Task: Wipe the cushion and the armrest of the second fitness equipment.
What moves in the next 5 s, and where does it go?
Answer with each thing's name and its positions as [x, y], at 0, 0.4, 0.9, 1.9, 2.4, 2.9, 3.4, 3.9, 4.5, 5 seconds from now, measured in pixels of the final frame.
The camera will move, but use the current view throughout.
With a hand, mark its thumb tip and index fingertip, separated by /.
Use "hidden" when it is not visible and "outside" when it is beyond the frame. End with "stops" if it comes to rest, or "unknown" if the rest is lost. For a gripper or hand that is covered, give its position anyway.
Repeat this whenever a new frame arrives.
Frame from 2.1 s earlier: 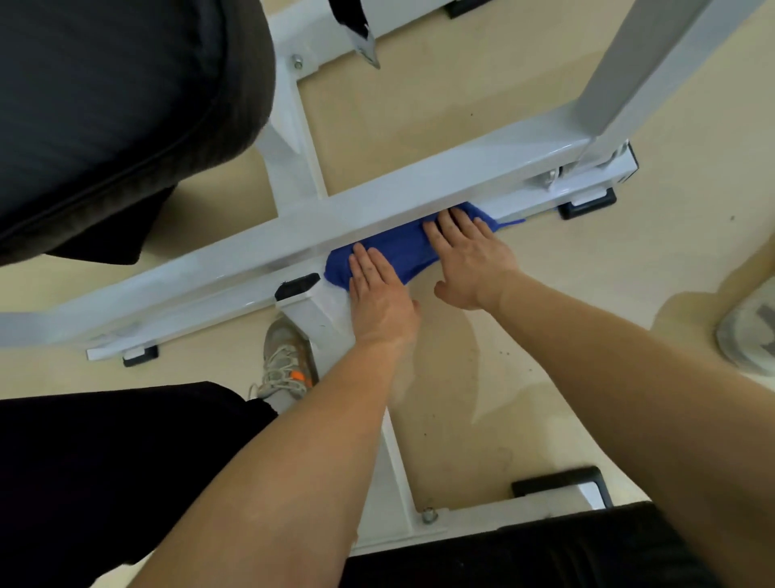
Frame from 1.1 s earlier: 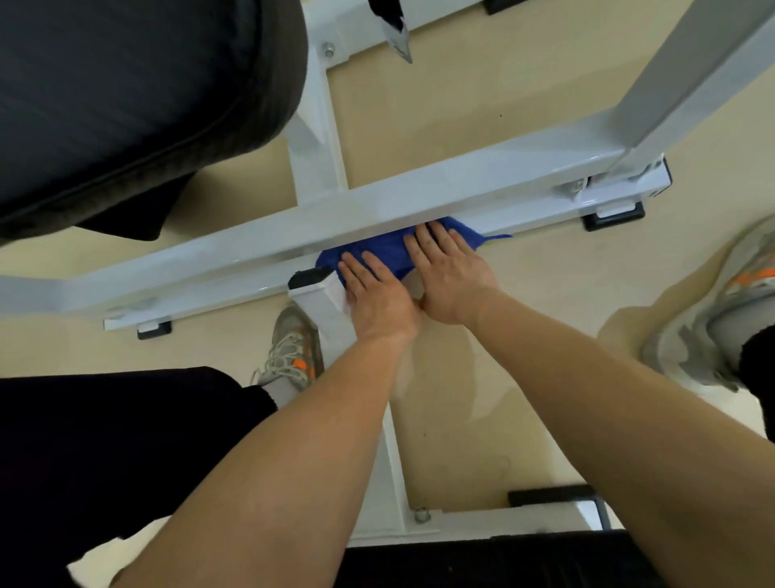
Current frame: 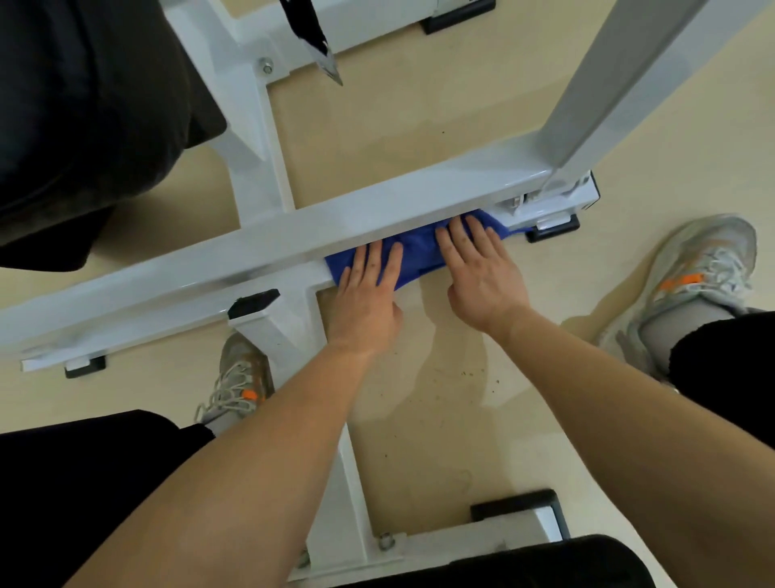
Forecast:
blue cleaning cloth: [418, 249] [398, 256] [384, 351] [267, 370] [268, 358] [276, 341] [290, 353] [307, 415] [311, 435] [334, 497]
left hand: [388, 300]/[392, 242] [378, 300]/[374, 251] [365, 359]/[369, 322] [223, 370]/[225, 361] [216, 346]/[223, 337] [246, 326]/[242, 303] [273, 356]/[254, 325] [275, 405]/[268, 385] [296, 430]/[293, 416] [310, 481]/[315, 478]
right hand: [457, 274]/[444, 223] [437, 255]/[420, 222] [401, 345]/[386, 330] [290, 330]/[287, 321] [290, 329]/[286, 309] [273, 320]/[279, 305] [304, 354]/[301, 307] [315, 401]/[331, 370] [313, 426]/[322, 413] [331, 485]/[353, 490]

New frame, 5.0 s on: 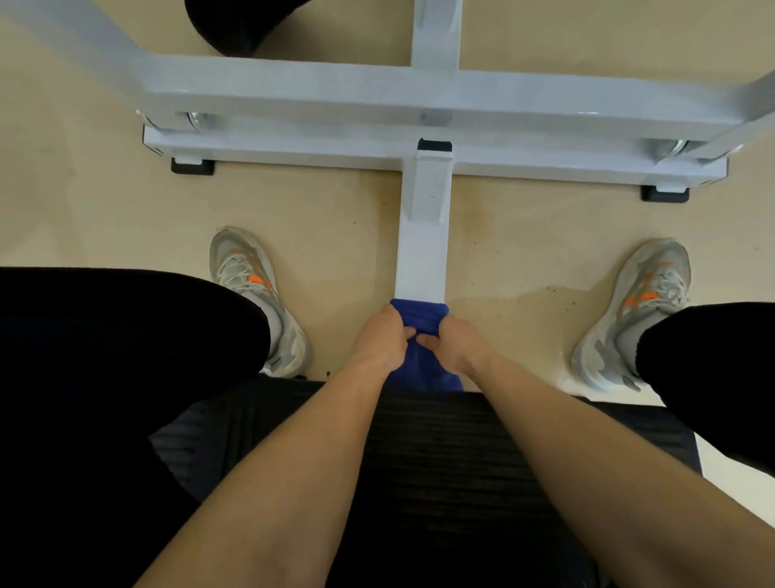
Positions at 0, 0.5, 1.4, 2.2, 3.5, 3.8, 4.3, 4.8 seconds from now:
blue cleaning cloth: [420, 344] [424, 252] [426, 255] [427, 234] [431, 201] [427, 223] [387, 249] [330, 184]
left hand: [406, 325]/[405, 327] [414, 228]/[405, 222] [403, 237]/[410, 233] [407, 189]/[408, 163] [406, 172]/[416, 143] [410, 199]/[424, 176] [381, 229]/[381, 191] [287, 160]/[282, 160]
right hand: [422, 334]/[434, 346] [431, 235]/[442, 245] [451, 231]/[439, 225] [456, 231]/[436, 220] [452, 185]/[443, 133] [442, 209]/[431, 209] [396, 223]/[363, 213] [369, 156]/[375, 170]

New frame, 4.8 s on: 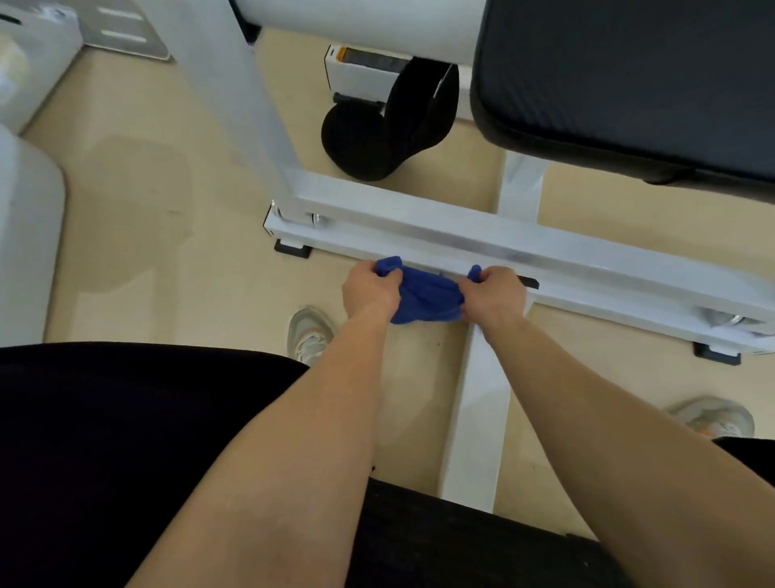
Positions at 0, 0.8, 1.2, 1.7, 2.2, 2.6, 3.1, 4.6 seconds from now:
blue cleaning cloth: [426, 295] [410, 259] [358, 248] [365, 253] [423, 265] [407, 263] [370, 252] [437, 269]
left hand: [395, 269]/[391, 269] [398, 288]/[398, 251] [338, 265]/[340, 244] [346, 276]/[340, 237] [405, 289]/[406, 248] [386, 286]/[385, 247] [360, 279]/[344, 240] [414, 279]/[432, 243]
right hand: [466, 280]/[467, 291] [431, 304]/[428, 263] [382, 285]/[377, 238] [385, 293]/[381, 246] [416, 298]/[454, 259] [417, 303]/[435, 253] [376, 300]/[393, 248] [437, 296]/[472, 262]

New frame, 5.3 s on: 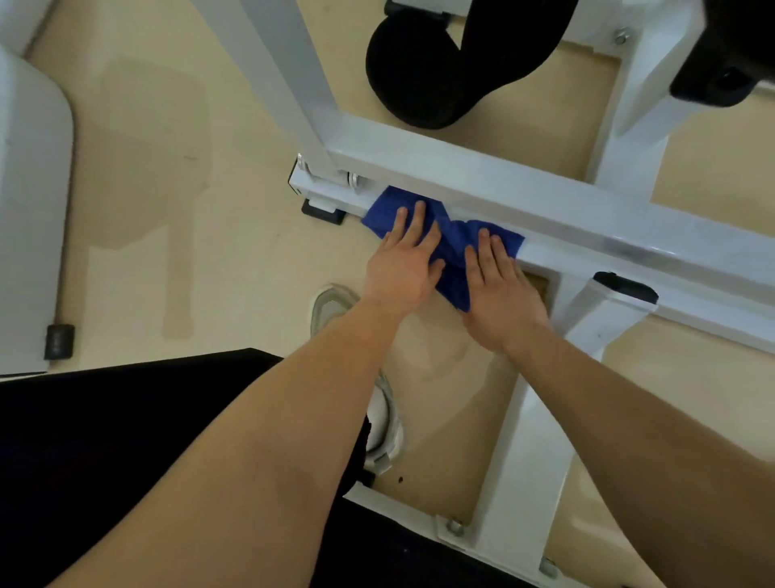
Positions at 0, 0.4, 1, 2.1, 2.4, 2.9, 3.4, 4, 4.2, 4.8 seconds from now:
blue cleaning cloth: [446, 240] [453, 260] [261, 236] [308, 195] [347, 212] [396, 263] [570, 413] hidden hidden hidden
left hand: [437, 258]/[434, 217] [448, 251]/[444, 254] [234, 222]/[235, 217] [295, 187]/[300, 187] [330, 190]/[329, 199] [385, 247]/[384, 243] [586, 352]/[596, 324] unknown
right hand: [467, 295]/[474, 239] [475, 306]/[459, 238] [317, 248]/[309, 202] [369, 266]/[366, 240] [405, 268]/[402, 243] [469, 280]/[460, 246] [566, 420]/[610, 266] unknown

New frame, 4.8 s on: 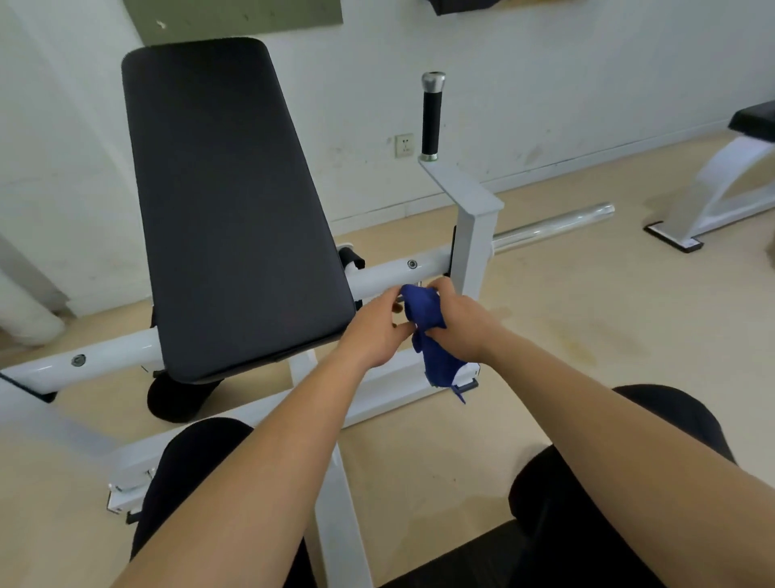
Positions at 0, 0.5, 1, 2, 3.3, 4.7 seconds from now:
blue cleaning cloth: [430, 336] [399, 285] [388, 274] [413, 274] [435, 255] [454, 186]
left hand: [414, 322]/[410, 294] [384, 253]/[391, 248] [382, 237]/[385, 239] [418, 250]/[419, 259] [429, 242]/[419, 239] [434, 171]/[436, 181]
right hand: [430, 327]/[430, 296] [412, 291]/[431, 285] [424, 284]/[427, 285] [423, 264]/[417, 281] [443, 238]/[457, 220] [454, 165]/[457, 182]

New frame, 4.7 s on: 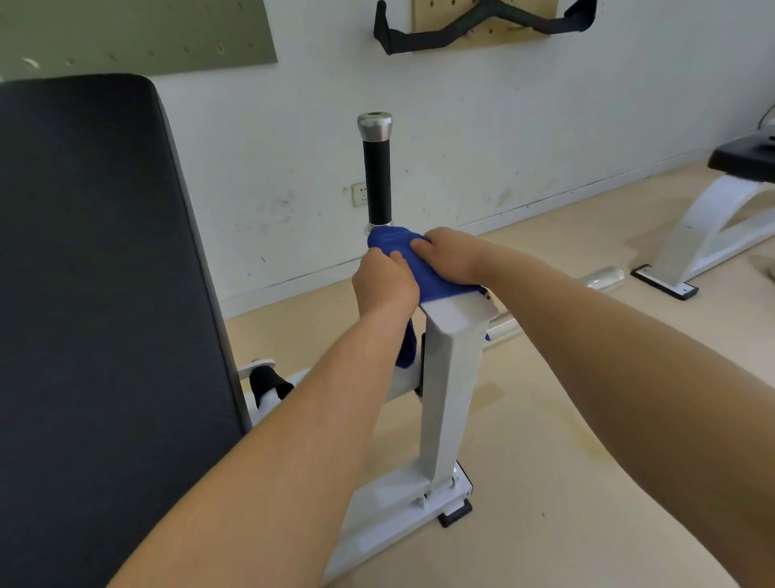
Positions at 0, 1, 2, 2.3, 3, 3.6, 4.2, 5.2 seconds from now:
blue cleaning cloth: [418, 269] [462, 322] [459, 358] [455, 349] [456, 349] [450, 368] [457, 418] [437, 457]
left hand: [387, 251]/[392, 265] [444, 345]/[443, 327] [456, 360]/[464, 346] [443, 340]/[449, 339] [453, 344]/[453, 346] [448, 368]/[447, 362] [442, 419]/[441, 411] [440, 456]/[426, 440]
right hand: [416, 239]/[422, 260] [497, 308]/[479, 298] [494, 346]/[471, 321] [482, 326]/[466, 328] [478, 339]/[463, 348] [476, 360]/[467, 373] [466, 398]/[464, 424] [454, 448]/[447, 464]

